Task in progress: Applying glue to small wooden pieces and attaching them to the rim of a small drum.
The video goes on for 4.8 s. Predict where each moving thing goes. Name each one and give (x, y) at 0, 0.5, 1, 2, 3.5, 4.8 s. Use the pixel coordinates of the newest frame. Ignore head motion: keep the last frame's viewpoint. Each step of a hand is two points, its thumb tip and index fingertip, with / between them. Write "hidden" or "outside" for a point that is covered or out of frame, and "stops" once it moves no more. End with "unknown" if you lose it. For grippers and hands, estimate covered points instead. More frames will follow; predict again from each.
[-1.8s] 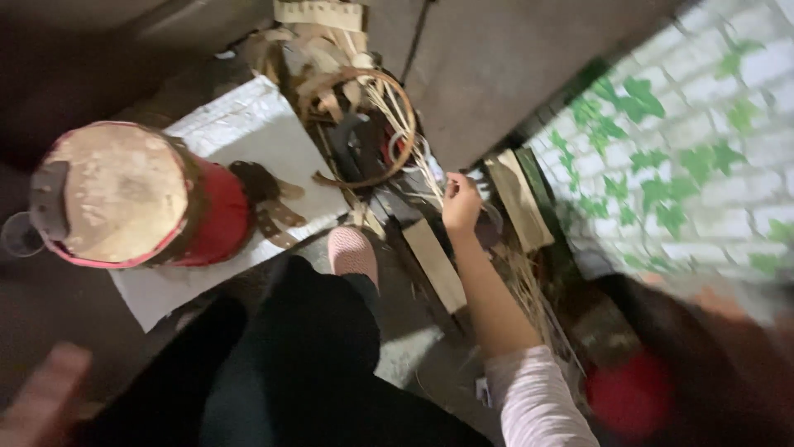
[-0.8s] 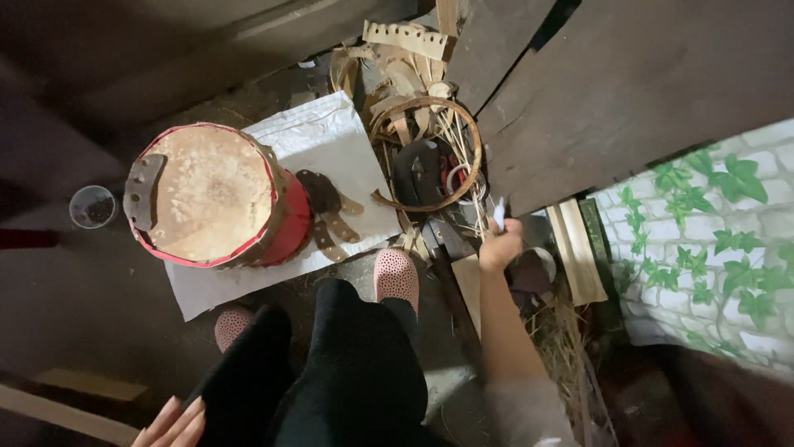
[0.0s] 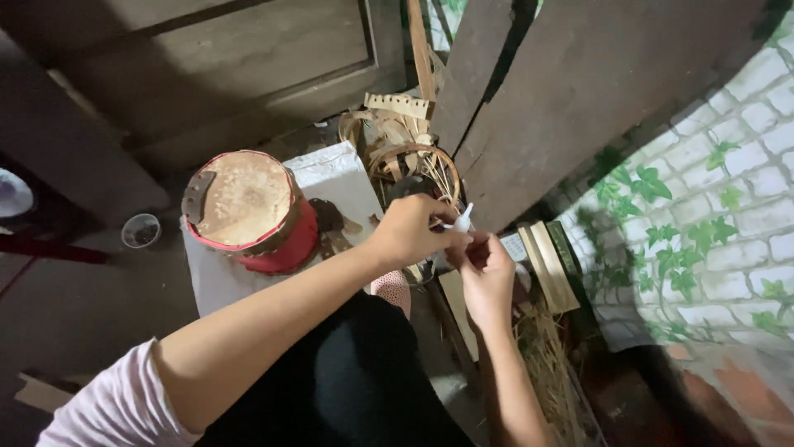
small white glue bottle: (463, 222) (454, 194) (416, 176) (209, 164) (211, 163) (247, 164)
curved brown strip with holes: (196, 195) (196, 195) (196, 195) (155, 200) (166, 211) (237, 232)
left hand: (462, 243)/(453, 225) (462, 213)/(450, 196) (293, 300)/(313, 293) (173, 212)/(147, 203) (153, 235)/(190, 224) (218, 252)/(215, 248)
right hand: (448, 242)/(456, 244) (477, 261)/(485, 226) (416, 197)/(419, 188) (206, 164)/(208, 163) (207, 163)/(207, 163) (246, 163)/(257, 167)

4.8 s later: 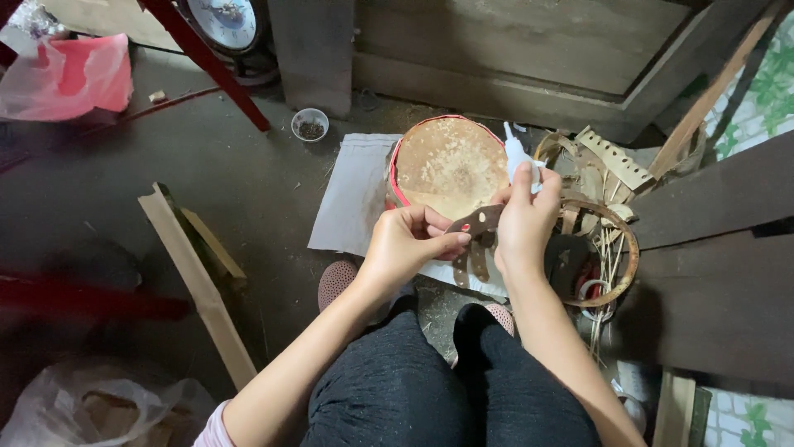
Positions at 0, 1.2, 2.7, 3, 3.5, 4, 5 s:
small white glue bottle: (517, 159) (522, 166) (487, 196) (486, 198) (481, 205) (478, 203) (581, 309)
curved brown strip with holes: (475, 223) (462, 207) (440, 229) (440, 230) (441, 234) (442, 235) (436, 165)
left hand: (464, 240)/(453, 229) (440, 218)/(442, 214) (427, 227)/(448, 222) (428, 227)/(448, 223) (428, 229)/(447, 227) (430, 230)/(450, 228) (420, 177)/(419, 169)
right hand: (528, 163)/(526, 169) (537, 169)/(533, 171) (489, 197)/(497, 189) (485, 198)/(496, 190) (482, 206)/(492, 199) (479, 203)/(490, 198) (579, 323)/(584, 324)

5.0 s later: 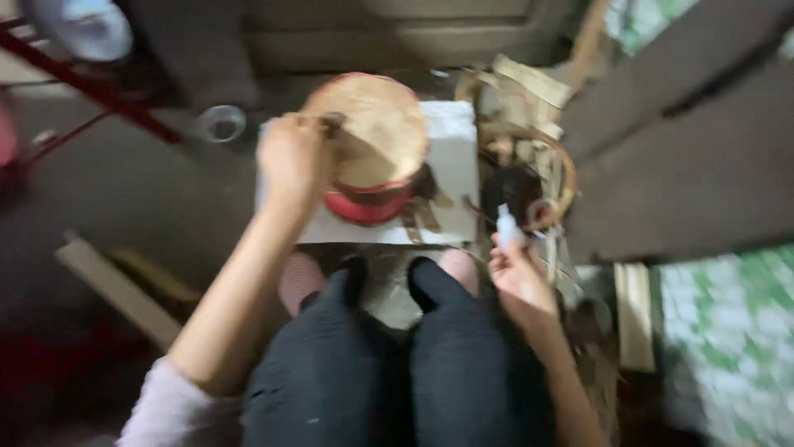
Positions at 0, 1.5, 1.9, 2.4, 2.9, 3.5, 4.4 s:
small white glue bottle: (507, 230) (549, 220) (544, 184) (545, 170) (569, 191) (557, 191) (558, 193)
curved brown strip with holes: (330, 123) (306, 136) stops
blue-handled scissors: hidden hidden hidden (583, 301) (622, 283) (592, 284) (609, 282)
left hand: (321, 140)/(317, 133) (547, 228)/(536, 224) (546, 193)/(536, 188) (544, 179)/(538, 174) (565, 199)/(566, 192) (549, 196)/(554, 192) (545, 196)/(557, 193)
right hand: (508, 244)/(514, 243) (538, 276)/(540, 265) (526, 306)/(529, 306) (592, 306)/(598, 305) (621, 296)/(607, 276) (555, 302)/(588, 299) (585, 299)/(627, 316)

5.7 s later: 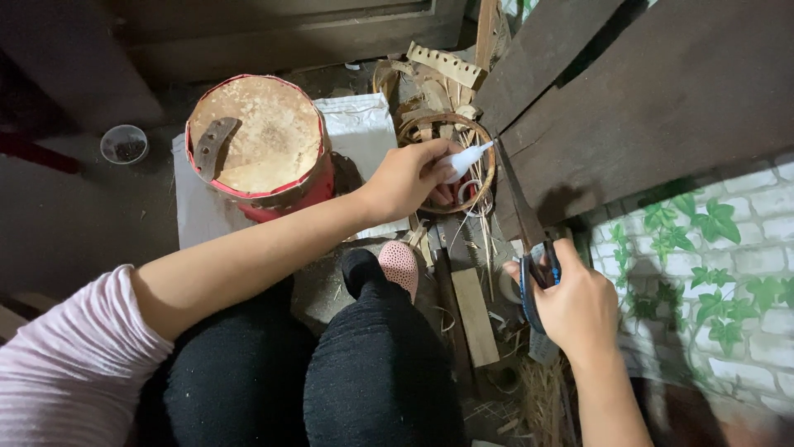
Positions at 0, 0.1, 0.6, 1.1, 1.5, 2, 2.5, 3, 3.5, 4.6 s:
small white glue bottle: (462, 161) (462, 161) (454, 161) (455, 161) (455, 149) (436, 130) (340, 111) (278, 114) (264, 111) (236, 114)
curved brown strip with holes: (213, 144) (213, 144) (213, 144) (213, 144) (213, 144) (213, 144) (213, 144) (215, 146) (195, 157) (147, 175)
blue-handled scissors: (531, 241) (531, 241) (523, 248) (521, 251) (509, 274) (477, 296) hidden hidden hidden hidden
left hand: (449, 168)/(465, 161) (447, 168)/(463, 159) (439, 166)/(454, 156) (440, 166)/(454, 158) (441, 153)/(448, 151) (427, 146)/(420, 138) (346, 139)/(341, 134) (230, 171)/(194, 162) (189, 166)/(183, 162) (166, 179)/(168, 166)
right hand: (509, 263)/(550, 272) (509, 265)/(550, 275) (517, 255)/(520, 293) (523, 256)/(509, 295) (509, 293)/(522, 306) (475, 273)/(484, 276) (335, 121)/(338, 127) (283, 119)/(285, 114) (268, 118)/(268, 111) (240, 116)/(241, 113)

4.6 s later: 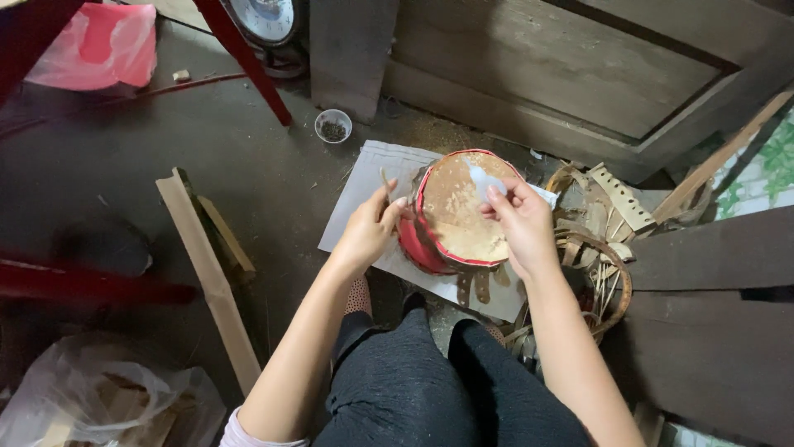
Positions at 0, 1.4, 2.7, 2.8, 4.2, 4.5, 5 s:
small white glue bottle: (486, 185) (482, 198) (479, 197) (476, 196) (462, 224) (454, 233) (454, 235)
curved brown strip with holes: (390, 190) (451, 210) (449, 207) (448, 206) (417, 198) (416, 198) (419, 204)
left hand: (405, 203)/(401, 188) (447, 227)/(445, 221) (443, 217)/(443, 215) (443, 219)/(443, 215) (419, 190)/(406, 198) (420, 191)/(405, 201) (419, 199)/(406, 207)
right hand: (490, 189)/(489, 184) (492, 204)/(493, 196) (486, 204)/(489, 196) (485, 204)/(486, 196) (466, 230)/(467, 219) (460, 239)/(458, 229) (459, 242)/(456, 230)

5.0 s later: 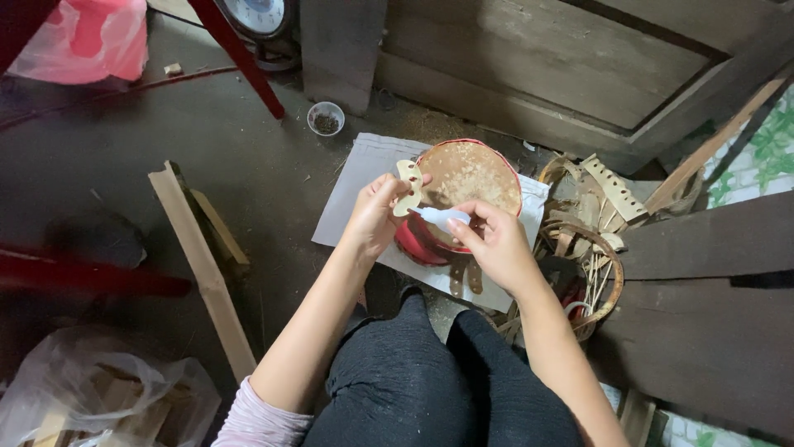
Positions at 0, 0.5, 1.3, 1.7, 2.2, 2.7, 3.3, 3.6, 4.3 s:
small white glue bottle: (445, 219) (457, 216) (449, 220) (447, 220) (446, 219) (451, 219) (448, 222) (470, 203) (455, 220)
left hand: (410, 182)/(397, 190) (399, 172)/(397, 179) (404, 176)/(413, 172) (403, 177)/(415, 165) (405, 177)/(418, 165) (405, 178)/(420, 166) (406, 176)/(420, 168) stops
right hand: (451, 224)/(448, 214) (463, 222)/(460, 211) (463, 227)/(458, 221) (457, 224)/(456, 220) (453, 225)/(455, 222) (459, 223)/(459, 222) (457, 227)/(455, 224) (476, 213)/(477, 204) (467, 229)/(465, 219)

